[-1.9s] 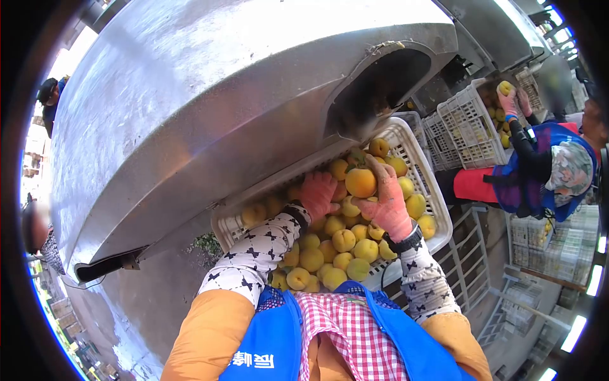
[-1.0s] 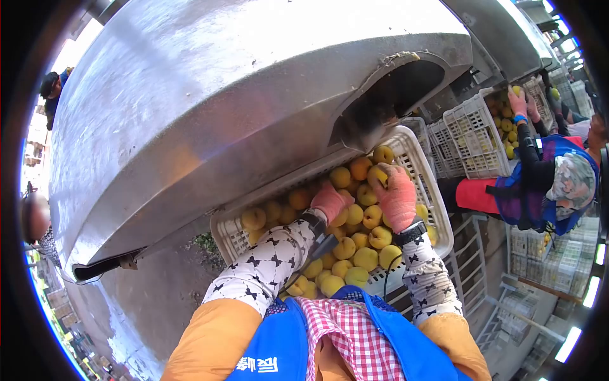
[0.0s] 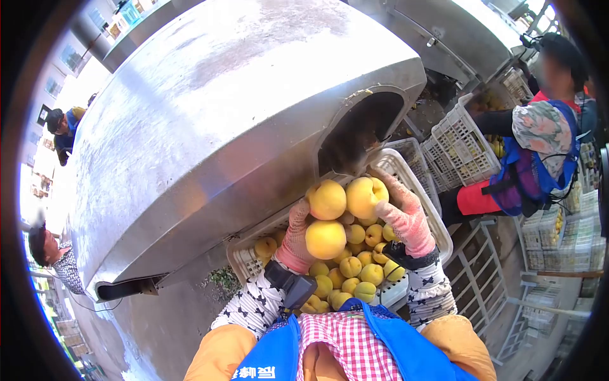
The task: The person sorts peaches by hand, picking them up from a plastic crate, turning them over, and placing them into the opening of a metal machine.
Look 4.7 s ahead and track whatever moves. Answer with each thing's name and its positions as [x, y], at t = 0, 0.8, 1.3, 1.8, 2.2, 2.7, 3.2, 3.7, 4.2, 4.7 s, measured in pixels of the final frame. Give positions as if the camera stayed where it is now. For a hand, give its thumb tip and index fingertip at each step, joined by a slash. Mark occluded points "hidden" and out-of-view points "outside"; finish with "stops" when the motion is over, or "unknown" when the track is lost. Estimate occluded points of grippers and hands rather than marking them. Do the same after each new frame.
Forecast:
yellow peach: [366, 197] [343, 139] [355, 194] [346, 152] hidden hidden hidden hidden hidden hidden
yellow peach: [327, 200] [320, 200] [320, 204] [319, 207] [316, 208] [336, 188] [341, 143] hidden hidden hidden
yellow peach: [325, 239] [321, 235] [322, 243] [320, 244] [316, 243] [334, 232] [323, 247] [323, 224] [345, 192] hidden
left hand: [296, 197]/[334, 188] [306, 202]/[322, 193] [285, 204]/[333, 201] [283, 202]/[321, 197] [292, 206]/[318, 205] [326, 197]/[336, 181] [321, 220]/[326, 208] [314, 209]/[315, 192] [327, 196]/[337, 185] [318, 263]/[309, 244]
right hand: [382, 206]/[372, 170] [349, 152]/[365, 128] [363, 200]/[369, 168] [339, 166]/[359, 128] [326, 146]/[342, 111] [336, 208]/[351, 168] [337, 154]/[350, 129] [330, 222]/[346, 171] [332, 207]/[354, 162] [352, 158]/[372, 128]

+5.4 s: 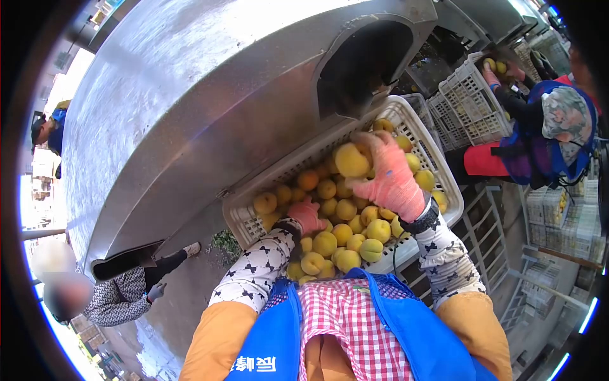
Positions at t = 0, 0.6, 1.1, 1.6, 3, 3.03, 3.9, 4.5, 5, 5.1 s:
yellow peach: [353, 160] [332, 79] hidden hidden hidden hidden hidden hidden hidden hidden
yellow peach: hidden hidden [369, 216] [386, 185] hidden hidden hidden hidden hidden hidden
yellow peach: hidden hidden hidden [331, 228] [318, 156] [319, 156] hidden hidden hidden hidden
yellow peach: hidden hidden hidden hidden [323, 199] [324, 199] [323, 192] [341, 163] hidden hidden
left hand: [327, 226]/[317, 207] [327, 234]/[318, 218] [331, 229]/[319, 210] [335, 238]/[330, 224] [302, 163]/[331, 157] [303, 162]/[331, 155] [296, 154]/[330, 160] [332, 172]/[336, 137] [325, 197]/[319, 184] [329, 221]/[318, 200]
right hand: [352, 179]/[357, 136] [328, 88]/[342, 56] [388, 239]/[371, 223] [406, 188]/[378, 165] [343, 126]/[361, 73] [343, 144]/[355, 85] [325, 83]/[344, 53] [339, 190]/[357, 134] [330, 89]/[351, 68] [331, 75]/[347, 55]

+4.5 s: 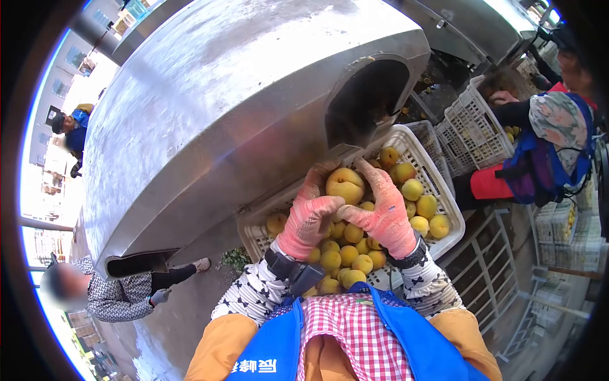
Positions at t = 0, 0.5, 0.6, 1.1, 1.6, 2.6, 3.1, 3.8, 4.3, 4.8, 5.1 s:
yellow peach: hidden hidden hidden hidden [336, 227] [328, 182] [345, 188] hidden hidden hidden hidden
yellow peach: hidden hidden hidden hidden hidden hidden hidden hidden hidden [375, 186] [352, 188]
yellow peach: hidden hidden hidden hidden hidden hidden hidden hidden hidden [331, 201] [322, 188]
left hand: [335, 194]/[340, 164] [332, 219]/[328, 207] [336, 243]/[326, 223] [330, 276]/[338, 255] [337, 196]/[357, 202] [339, 193]/[331, 175] [326, 194]/[340, 161] [334, 221]/[327, 207] [341, 225]/[339, 206] [337, 210]/[337, 203] [307, 183]/[333, 180]
right hand: [343, 211]/[359, 162] [338, 120]/[357, 100] [338, 108]/[353, 89] [372, 213]/[369, 203] [352, 229]/[353, 182] [340, 138]/[358, 99] [342, 212]/[351, 162] [344, 118]/[354, 101] [341, 189]/[352, 178] [389, 190]/[372, 166] [362, 198]/[362, 165]

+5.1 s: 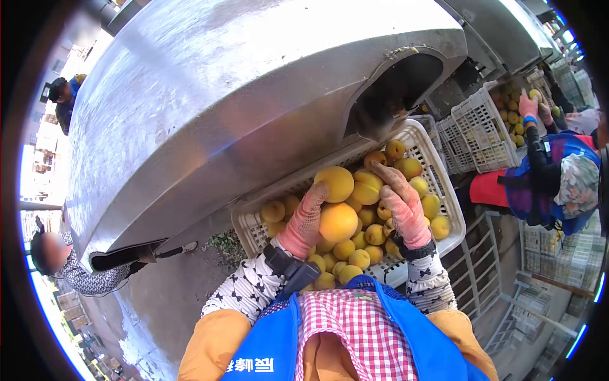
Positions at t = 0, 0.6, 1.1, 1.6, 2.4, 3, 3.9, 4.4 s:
yellow peach: [366, 187] [381, 123] hidden hidden hidden hidden hidden hidden
yellow peach: [334, 184] [335, 157] [339, 165] [369, 116] hidden hidden hidden hidden
orange-yellow peach: [337, 222] [344, 199] [337, 213] [338, 216] [353, 188] hidden hidden hidden
yellow peach: hidden hidden hidden hidden hidden hidden [361, 207] [381, 191]
greenish-yellow peach: hidden hidden hidden hidden hidden hidden [327, 206] [343, 181]
yellow peach: hidden hidden hidden hidden hidden hidden [320, 233] [341, 221]
left hand: [319, 178]/[345, 175] [320, 156]/[343, 147] [305, 154]/[355, 163] [319, 167]/[353, 186] [343, 186]/[350, 163] [336, 231]/[326, 211] [334, 217]/[333, 211] [328, 183]/[360, 172]
right hand: [378, 199]/[377, 162] [368, 137]/[392, 103] [375, 146]/[406, 91] [359, 121]/[384, 99] [347, 211]/[366, 163] [370, 92]/[377, 67] [376, 211]/[359, 194] [373, 217]/[389, 155]

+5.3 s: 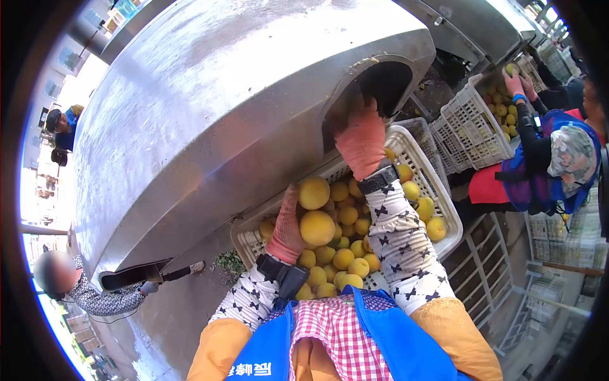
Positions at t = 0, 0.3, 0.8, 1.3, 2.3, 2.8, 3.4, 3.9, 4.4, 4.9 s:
greenish-yellow peach: [313, 192] [330, 189] [353, 128] hidden hidden hidden hidden hidden hidden hidden
yellow peach: [317, 228] [331, 230] [333, 210] [328, 195] [344, 94] hidden hidden hidden hidden hidden
yellow peach: hidden hidden hidden hidden hidden [408, 191] [413, 198] [430, 191] [362, 132] [350, 123]
greenish-yellow peach: hidden hidden hidden hidden hidden hidden hidden hidden [358, 205] [307, 207]
yellow peach: hidden hidden hidden hidden hidden hidden hidden hidden [344, 223] [301, 236]
left hand: [287, 186]/[320, 190] [304, 176]/[337, 171] [315, 188]/[337, 175] [332, 194]/[328, 173] [328, 209]/[319, 196] [355, 206]/[351, 188] [385, 194]/[366, 194] [376, 208]/[369, 184] [361, 217]/[350, 196] [296, 220]/[309, 198]
right hand: [335, 127]/[358, 95] [328, 210]/[340, 163] [344, 139]/[365, 110] [327, 215]/[338, 172] [354, 111]/[363, 86] [414, 199]/[420, 178] [434, 189]/[412, 184] [455, 189]/[423, 171] [371, 128]/[370, 114] [340, 138]/[361, 107]

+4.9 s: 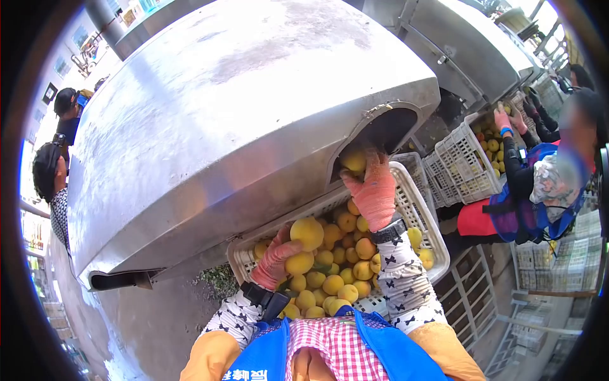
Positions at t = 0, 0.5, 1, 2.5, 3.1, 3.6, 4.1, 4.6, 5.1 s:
greenish-yellow peach: [306, 233] [317, 214] [362, 212] hidden hidden hidden hidden hidden hidden
yellow peach: [299, 260] [312, 246] [328, 248] [355, 157] hidden hidden hidden hidden hidden
yellow peach: hidden hidden hidden hidden [409, 236] [404, 223] [355, 161] hidden hidden
greenish-yellow peach: hidden hidden hidden hidden hidden [371, 241] [367, 242] [363, 244] [331, 266]
red-blushed peach: hidden hidden hidden hidden hidden hidden hidden [354, 266] [330, 303]
greenish-yellow peach: hidden hidden hidden hidden hidden hidden hidden [399, 252] [367, 277]
left hand: [297, 245]/[309, 225] [298, 217]/[325, 219] [331, 209]/[350, 209] [323, 214]/[335, 213] [384, 242]/[387, 222] [378, 254]/[370, 226] [379, 261]/[373, 238] [368, 247]/[364, 233] [308, 258]/[353, 257]
right hand: [344, 171]/[366, 144] [341, 150]/[371, 119] [358, 234]/[369, 184] [339, 161]/[365, 136] [420, 239]/[424, 228] [396, 231]/[413, 210] [348, 171]/[369, 142] [391, 264]/[398, 251] [366, 310]/[369, 248]

